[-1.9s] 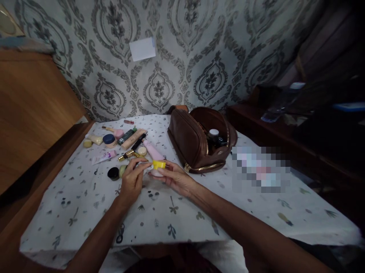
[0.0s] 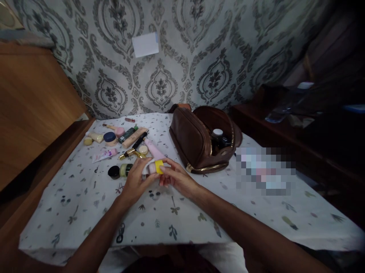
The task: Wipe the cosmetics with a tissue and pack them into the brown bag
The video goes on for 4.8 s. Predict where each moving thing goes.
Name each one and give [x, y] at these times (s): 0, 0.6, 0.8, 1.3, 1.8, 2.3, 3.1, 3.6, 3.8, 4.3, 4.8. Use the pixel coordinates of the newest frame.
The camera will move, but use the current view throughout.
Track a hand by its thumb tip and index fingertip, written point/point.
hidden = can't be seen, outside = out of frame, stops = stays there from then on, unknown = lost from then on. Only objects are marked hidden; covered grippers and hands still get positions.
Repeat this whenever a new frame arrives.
white tissue: [147, 167] [151, 166] [153, 167] [150, 170] [145, 168] [144, 168] [179, 162] [202, 157] [212, 156] [213, 155] [215, 154]
pink jar with yellow cap: [156, 167] [159, 167] [163, 162] [164, 164] [161, 167] [159, 167] [227, 125] hidden hidden hidden [210, 138]
brown leather cosmetic bag: [204, 140] [204, 140] [204, 140] [204, 140] [204, 140] [204, 140] [216, 136] [210, 136] [208, 137] stops
left hand: [156, 172]/[155, 160] [153, 172]/[158, 164] [154, 174]/[163, 167] [150, 172]/[157, 172] [147, 168]/[149, 160] [147, 166]/[149, 163] [215, 149]/[213, 141] [208, 152]/[212, 142] [203, 154]/[209, 144] [201, 154]/[211, 141] [203, 154]/[215, 139]
right hand: [160, 167]/[158, 165] [161, 163]/[161, 166] [164, 158]/[162, 162] [165, 159]/[162, 164] [163, 160]/[160, 164] [162, 165]/[160, 165] [229, 131]/[225, 120] [210, 140]/[210, 141] [205, 141]/[206, 145] [199, 145]/[198, 147] [218, 137]/[222, 143]

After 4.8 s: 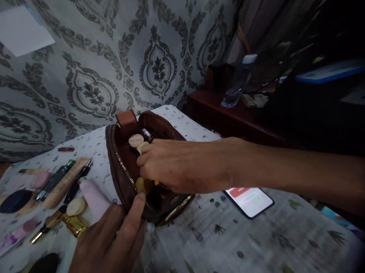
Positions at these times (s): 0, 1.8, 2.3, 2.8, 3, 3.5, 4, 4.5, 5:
white tissue: [149, 227] hidden outside outside outside outside [38, 268] outside outside
small gold bottle: [75, 224] [75, 224] [75, 224] [74, 219] [78, 217] [78, 238] [82, 254] [95, 240] [85, 248]
left hand: [136, 222]/[143, 194] [116, 265]/[128, 238] outside outside outside outside outside/[54, 258] outside outside/[56, 243]

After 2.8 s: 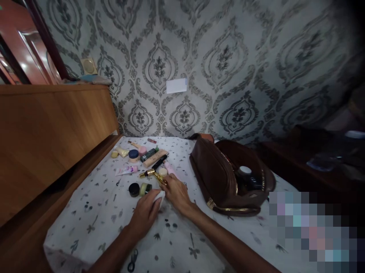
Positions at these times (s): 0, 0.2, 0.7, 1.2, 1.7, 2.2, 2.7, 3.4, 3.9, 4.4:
white tissue: [160, 196] [161, 198] [160, 196] [169, 184] [162, 193] [162, 194] [174, 204] [165, 199] [173, 208] [169, 207]
small gold bottle: [161, 179] [161, 180] [165, 189] [176, 195] [173, 197] [171, 196] [183, 201] [176, 198] [175, 192] [180, 199]
left hand: [160, 199]/[164, 196] [160, 201]/[164, 198] [159, 199]/[164, 193] [171, 184]/[172, 185] [166, 180]/[162, 191] [166, 180]/[170, 180] [177, 194]/[178, 194] [169, 187]/[169, 187] [178, 197]/[174, 189] [173, 193]/[170, 187]
right hand: [162, 184]/[162, 183] [164, 186]/[163, 181] [167, 195]/[166, 194] [178, 199]/[174, 198] [173, 205]/[172, 198] [172, 205]/[168, 197] [173, 202]/[176, 206] [177, 196]/[174, 190] [181, 194]/[179, 193] [174, 203]/[178, 202]

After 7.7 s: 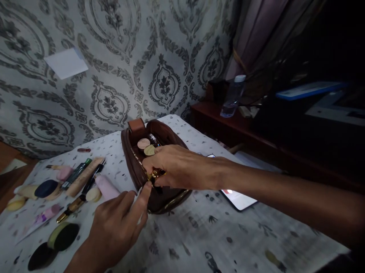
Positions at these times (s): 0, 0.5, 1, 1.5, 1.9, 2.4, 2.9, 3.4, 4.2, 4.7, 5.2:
white tissue: [137, 196] [139, 194] [137, 197] [138, 195] [144, 193] [144, 201] [144, 210] [96, 211] [35, 211] [87, 249] [85, 256]
small gold bottle: [155, 174] [155, 179] [155, 181] [155, 184] [155, 184] [155, 184] [155, 184] hidden hidden hidden hidden
amber dropper bottle with gold cap: [71, 209] [71, 209] [71, 209] [71, 209] [71, 209] [71, 209] [71, 209] [71, 209] [54, 198] [91, 223] [105, 240]
left hand: [143, 201]/[151, 186] [144, 203]/[151, 186] [142, 206]/[150, 187] [142, 203]/[150, 186] [147, 200]/[158, 178] [141, 204]/[148, 186] [143, 200]/[150, 189] [113, 207]/[120, 187] [56, 203]/[60, 195] [85, 234]/[85, 207] [80, 245]/[92, 235]
right hand: [157, 179]/[157, 179] [162, 183]/[155, 181] [157, 185]/[151, 182] [172, 192]/[174, 205] [181, 201]/[181, 217] [175, 204]/[174, 212] [177, 194]/[160, 194] [149, 177]/[151, 185] [66, 258]/[70, 242] outside/[87, 244] [86, 265]/[105, 265]

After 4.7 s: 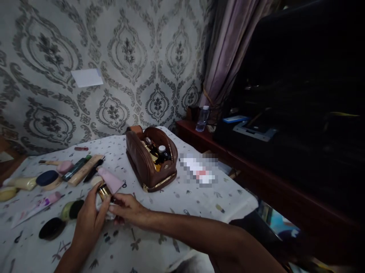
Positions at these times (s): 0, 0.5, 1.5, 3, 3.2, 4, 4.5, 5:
white tissue: [105, 208] [105, 212] [104, 217] [97, 211] [102, 207] [110, 212] [109, 227] [126, 206]
amber dropper bottle with gold cap: [105, 194] [115, 207] [113, 206] [104, 204] [103, 199] [101, 191] [113, 199] [146, 163]
left hand: [106, 196]/[101, 181] [103, 202]/[107, 200] [104, 194]/[107, 200] [83, 188]/[100, 192] [84, 189]/[98, 186] [106, 192]/[108, 194] [113, 203]/[118, 207] [129, 182]/[134, 180]
right hand: [107, 208]/[104, 206] [107, 215]/[120, 216] [111, 215]/[106, 205] [104, 211]/[116, 207] [105, 209]/[114, 211] [112, 194]/[119, 201] [106, 203]/[112, 202] [146, 164]/[143, 164]

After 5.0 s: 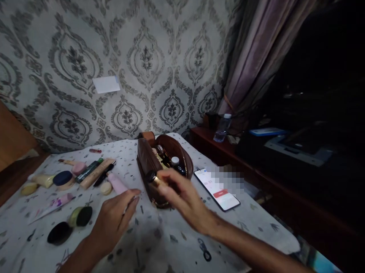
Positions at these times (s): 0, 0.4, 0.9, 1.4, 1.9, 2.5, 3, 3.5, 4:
white tissue: [132, 224] [144, 209] [159, 193] hidden hidden [153, 180] [153, 167] [157, 176] [155, 176]
amber dropper bottle with gold cap: [157, 180] [177, 167] hidden hidden hidden [173, 160] [162, 157] [177, 156] [172, 170]
brown leather cosmetic bag: [164, 167] [164, 166] [168, 165] [170, 162] [171, 159] [170, 158] [176, 154] [173, 156] [171, 155]
left hand: [137, 199]/[142, 197] [164, 197]/[170, 185] [166, 202]/[174, 192] unknown
right hand: [157, 185]/[153, 182] [175, 172]/[175, 166] unknown

